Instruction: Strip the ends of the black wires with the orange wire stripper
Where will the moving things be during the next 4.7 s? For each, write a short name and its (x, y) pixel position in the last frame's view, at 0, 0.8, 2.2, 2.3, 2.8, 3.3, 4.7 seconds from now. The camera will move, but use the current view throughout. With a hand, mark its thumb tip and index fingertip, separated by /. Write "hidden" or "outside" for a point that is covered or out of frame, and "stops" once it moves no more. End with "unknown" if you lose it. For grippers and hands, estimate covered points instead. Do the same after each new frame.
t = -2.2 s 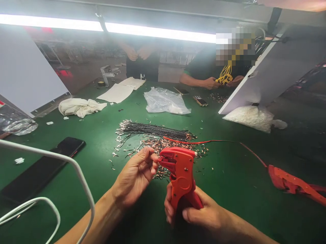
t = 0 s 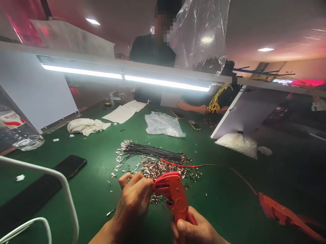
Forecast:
orange wire stripper: (180, 203) (182, 197) (184, 208) (183, 209) (184, 208) (186, 205) (170, 225)
right hand: (180, 226)/(178, 239) (183, 214)/(180, 224) (187, 243)/(177, 239) (187, 241)/(176, 241) (186, 241)/outside (185, 231)/(188, 241) (173, 240)/(174, 211)

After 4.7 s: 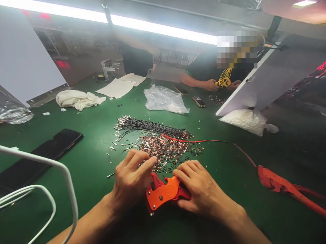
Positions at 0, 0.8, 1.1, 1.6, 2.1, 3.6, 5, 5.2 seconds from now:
orange wire stripper: (169, 191) (171, 190) (171, 190) (171, 190) (171, 190) (169, 174) (175, 156) (172, 161)
short black wire with metal terminal: hidden hidden hidden hidden (168, 163) (105, 182) (169, 237) (169, 239)
left hand: (150, 161)/(157, 161) (166, 175)/(167, 181) (165, 173)/(164, 187) (159, 173)/(161, 185) (158, 167)/(163, 169) (145, 157)/(148, 158) (191, 210)/(181, 206) (187, 207)/(176, 211)
right hand: (172, 203)/(173, 180) (179, 171)/(177, 175) (180, 171)/(181, 174) (181, 163)/(178, 166) (178, 163)/(171, 161) (187, 188)/(176, 168) (193, 202)/(166, 171) (188, 209)/(164, 182)

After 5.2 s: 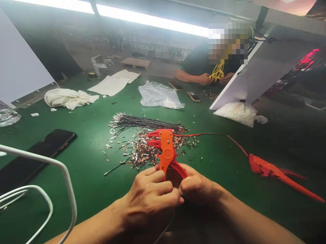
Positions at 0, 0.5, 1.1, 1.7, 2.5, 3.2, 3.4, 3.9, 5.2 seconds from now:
orange wire stripper: (168, 154) (171, 147) (174, 156) (171, 158) (172, 158) (181, 143) (177, 146) (188, 141) (172, 162)
short black wire with metal terminal: (167, 226) (155, 217) (109, 199) (124, 193) (137, 192) (147, 187) (149, 178) (156, 159) (128, 138)
left hand: (183, 196)/(173, 200) (172, 188)/(173, 187) (148, 163)/(153, 167) (153, 162)/(158, 165) (157, 164)/(161, 170) (172, 176)/(173, 185) (171, 176)/(173, 186) (166, 165)/(168, 176) (140, 137)/(143, 148)
right hand: (184, 198)/(161, 175) (187, 185)/(163, 161) (190, 195)/(166, 172) (181, 194)/(164, 177) (174, 177)/(170, 182) (177, 169)/(174, 159) (178, 176)/(173, 167) (182, 168)/(176, 156) (175, 195)/(165, 183)

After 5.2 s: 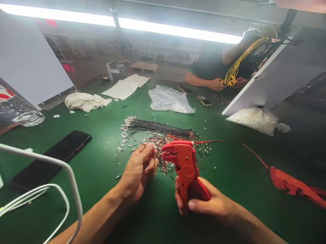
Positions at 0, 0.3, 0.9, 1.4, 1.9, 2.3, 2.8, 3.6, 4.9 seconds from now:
short black wire with metal terminal: (142, 143) (145, 148) (142, 146) (143, 148) (142, 147) (145, 149) (146, 150) (140, 145) (151, 151)
left hand: (153, 142)/(156, 154) (156, 146)/(155, 161) (159, 149)/(155, 163) (160, 151)/(155, 165) (159, 151)/(154, 166) (155, 148)/(155, 161) (158, 148)/(150, 162) (149, 141)/(146, 156) (162, 149)/(161, 155)
right hand: (191, 207)/(179, 192) (190, 211)/(177, 195) (189, 211)/(179, 200) (189, 206)/(184, 203) (194, 188)/(185, 199) (195, 185)/(186, 198) (197, 188)/(183, 200) (200, 191)/(176, 186) (203, 195)/(179, 200)

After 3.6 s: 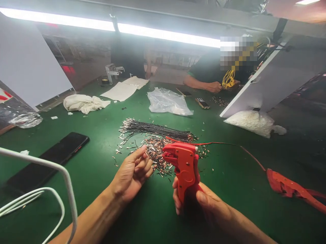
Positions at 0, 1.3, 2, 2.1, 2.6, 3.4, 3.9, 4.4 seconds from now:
orange wire stripper: (186, 175) (185, 178) (192, 172) (191, 173) (192, 175) (189, 180) (193, 181) (194, 182)
short black wire with metal terminal: (138, 147) (148, 154) (131, 169) (123, 178) (125, 162) (134, 165) (135, 168) (135, 168)
left hand: (146, 143)/(144, 159) (160, 152)/(159, 158) (162, 165)/(158, 159) (157, 160)/(155, 155) (150, 151)/(150, 148) (156, 155)/(158, 154) (160, 159)/(161, 160) (161, 158)/(161, 165)
right hand: (197, 194)/(173, 189) (199, 198)/(176, 203) (204, 191)/(179, 192) (204, 193)/(179, 193) (202, 200)/(178, 192) (194, 211)/(177, 203) (194, 202)/(182, 205) (194, 202)/(188, 213)

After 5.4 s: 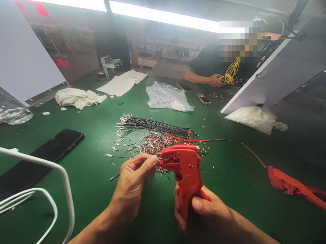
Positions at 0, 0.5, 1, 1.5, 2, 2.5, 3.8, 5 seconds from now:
orange wire stripper: (189, 180) (191, 182) (193, 183) (192, 171) (192, 174) (173, 195) (174, 198) (174, 198)
short black wire with metal terminal: (131, 158) (136, 158) (136, 159) (127, 156) (118, 168) (145, 180) (167, 187) (180, 164)
left hand: (158, 157)/(156, 166) (160, 159)/(154, 169) (158, 159)/(155, 167) (152, 153)/(149, 162) (151, 159)/(151, 165) (168, 169)/(171, 176) (179, 167)/(178, 177) (180, 163)/(180, 166)
right hand: (193, 201)/(179, 213) (195, 204)/(180, 213) (198, 207)/(192, 223) (206, 189)/(179, 197) (200, 181)/(197, 168) (181, 197)/(179, 167) (185, 162)/(185, 171) (188, 162)/(187, 173)

